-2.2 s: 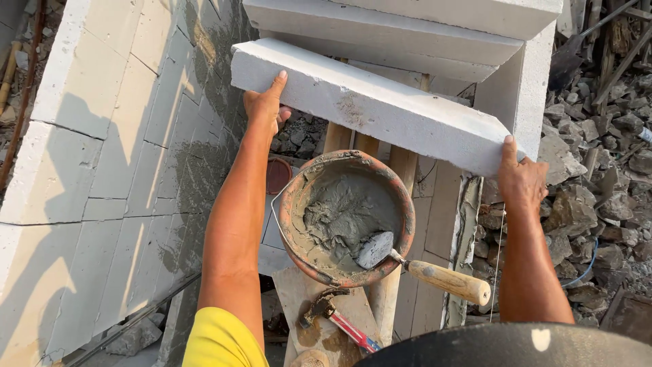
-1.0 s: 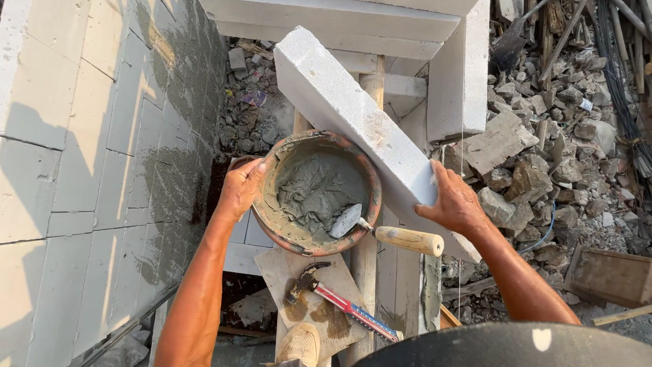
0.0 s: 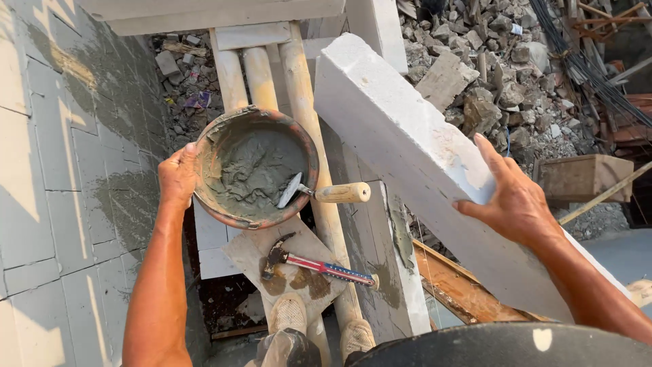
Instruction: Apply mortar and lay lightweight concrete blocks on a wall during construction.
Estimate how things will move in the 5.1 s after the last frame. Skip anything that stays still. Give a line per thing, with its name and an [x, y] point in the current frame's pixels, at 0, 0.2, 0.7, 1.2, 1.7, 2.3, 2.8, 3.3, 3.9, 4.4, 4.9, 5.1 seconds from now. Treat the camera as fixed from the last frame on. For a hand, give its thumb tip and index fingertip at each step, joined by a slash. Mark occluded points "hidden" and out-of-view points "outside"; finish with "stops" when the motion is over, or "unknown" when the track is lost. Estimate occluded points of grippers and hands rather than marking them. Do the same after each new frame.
white lightweight concrete block: [448, 173] [512, 223] [469, 223] [432, 179] [419, 163] [422, 170] [423, 171] [424, 174] [424, 174] [420, 173] [418, 166] [423, 168]
claw hammer with flag-pattern handle: [316, 266] [316, 266] [316, 266] [316, 266] [316, 266] [316, 266] [316, 266] [316, 266] [349, 289] [477, 248] [438, 152] [440, 160]
left hand: [191, 146]/[199, 147] [169, 149]/[170, 151] [89, 237]/[92, 263] outside/[61, 331] outside/[57, 333] outside/[53, 366] [67, 334]/outside [103, 290]/[82, 327] [416, 220]/[391, 214] [439, 196]/[418, 207] [434, 196]/[416, 206] [435, 196]/[424, 203]
right hand: [458, 209]/[482, 135] [531, 279]/[578, 222] [471, 240]/[499, 209] [431, 207]/[459, 177] [418, 199]/[445, 171] [418, 198]/[439, 172] [414, 198]/[437, 172] [391, 233]/[402, 220] [388, 303]/[390, 290] [483, 269]/[488, 261] [447, 172]/[461, 152] [455, 181]/[468, 162]

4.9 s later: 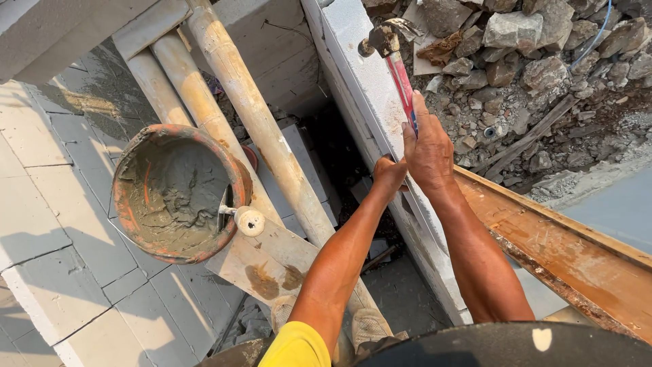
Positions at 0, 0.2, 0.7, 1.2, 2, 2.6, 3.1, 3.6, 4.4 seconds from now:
white lightweight concrete block: [387, 117] [390, 120] [398, 124] [398, 127] [390, 125] [380, 116] [395, 123] [393, 119] [393, 126]
claw hammer with flag-pattern handle: [405, 92] [411, 102] [418, 322] [432, 296] [443, 311] [426, 156] [410, 289] [444, 311] [428, 318]
left hand: [416, 151]/[401, 166] [415, 152]/[408, 161] [420, 150]/[403, 148] [420, 151]/[401, 146] [417, 150]/[395, 146] [413, 152]/[394, 149] [421, 154]/[408, 145] [422, 155]/[406, 147] [421, 157]/[387, 153]
right hand: [405, 126]/[416, 92] [416, 136]/[430, 103] [421, 338]/[422, 344] [427, 290]/[428, 294] [442, 307]/[437, 315] [419, 190]/[433, 180] [425, 313]/[431, 309] [447, 299]/[443, 304] [431, 322]/[428, 329]

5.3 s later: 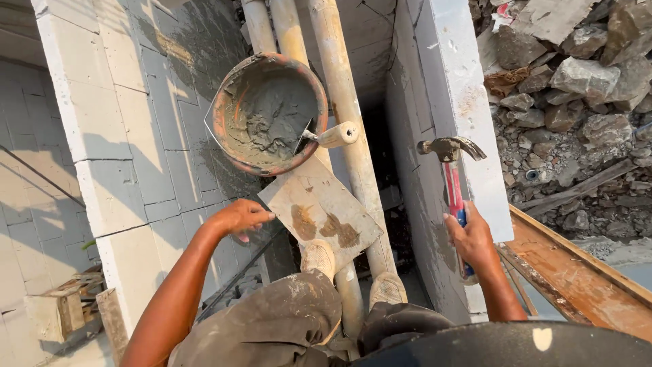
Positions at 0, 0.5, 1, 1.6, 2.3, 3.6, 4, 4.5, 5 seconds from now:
claw hammer with flag-pattern handle: [454, 196] [334, 206] [351, 218] stops
left hand: [273, 217]/[263, 223] [208, 161]/[226, 163] [236, 161]/[253, 162] [429, 241]/[426, 231] [484, 222]/[492, 190] [504, 240]/[500, 208] [496, 230]/[500, 202] [500, 231]/[508, 200] [522, 248]/[538, 226]
right hand: [447, 218]/[456, 215] [340, 225]/[349, 214] [415, 236]/[418, 228] [486, 340]/[488, 336] outside outside outside outside outside

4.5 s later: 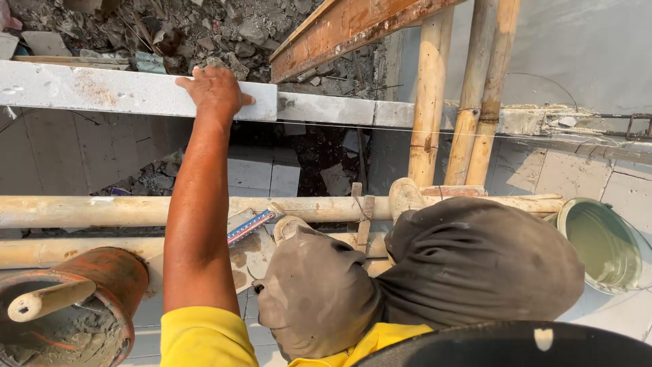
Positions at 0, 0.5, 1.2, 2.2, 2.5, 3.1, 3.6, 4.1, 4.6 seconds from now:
orange mortar bucket: [66, 316] [66, 316] [66, 316] [66, 316] [66, 316] [59, 313] [57, 312] [51, 313] [51, 313]
claw hammer with flag-pattern handle: [242, 230] [242, 230] [242, 230] [242, 230] [242, 230] [217, 237] [232, 223] [222, 239] [209, 247]
left hand: [254, 102]/[224, 83] [262, 98]/[242, 74] [333, 100]/[340, 100] outside [119, 344]/[126, 324] [117, 334]/[121, 317] [115, 333]/[118, 315] [170, 320]/[182, 304] [180, 300]/[167, 315]
right hand: [423, 185]/[429, 187] [426, 210]/[431, 216] [440, 191]/[438, 184] [393, 140]/[380, 117] [301, 183]/[293, 167] [235, 238]/[222, 235] [236, 232]/[228, 220] [228, 247]/[219, 235] [187, 272]/[174, 264]

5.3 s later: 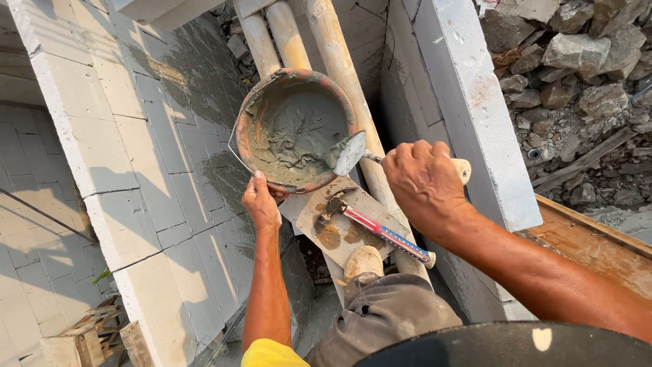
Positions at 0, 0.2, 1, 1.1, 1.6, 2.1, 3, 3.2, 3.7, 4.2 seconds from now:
wooden-handled trowel: [382, 160] [384, 174] [436, 213] [461, 227] [467, 219] [413, 175] [457, 238] [439, 201] [406, 193] [356, 135]
right hand: [409, 176]/[409, 163] [415, 195]/[403, 174] [448, 227]/[442, 229] [466, 238]/[468, 244] [463, 221]/[469, 222] [420, 214]/[430, 184] [451, 247]/[458, 239] [437, 229]/[445, 211] [418, 223]/[421, 204] [389, 165]/[386, 146]

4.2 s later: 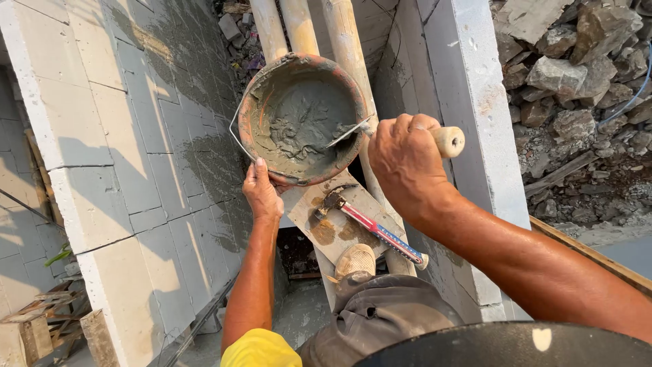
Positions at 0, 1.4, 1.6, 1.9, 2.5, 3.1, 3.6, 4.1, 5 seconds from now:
yellow and black tape measure: hidden hidden hidden hidden hidden outside outside outside [590, 348]
right hand: [405, 161]/[404, 142] outside outside outside outside outside outside outside outside

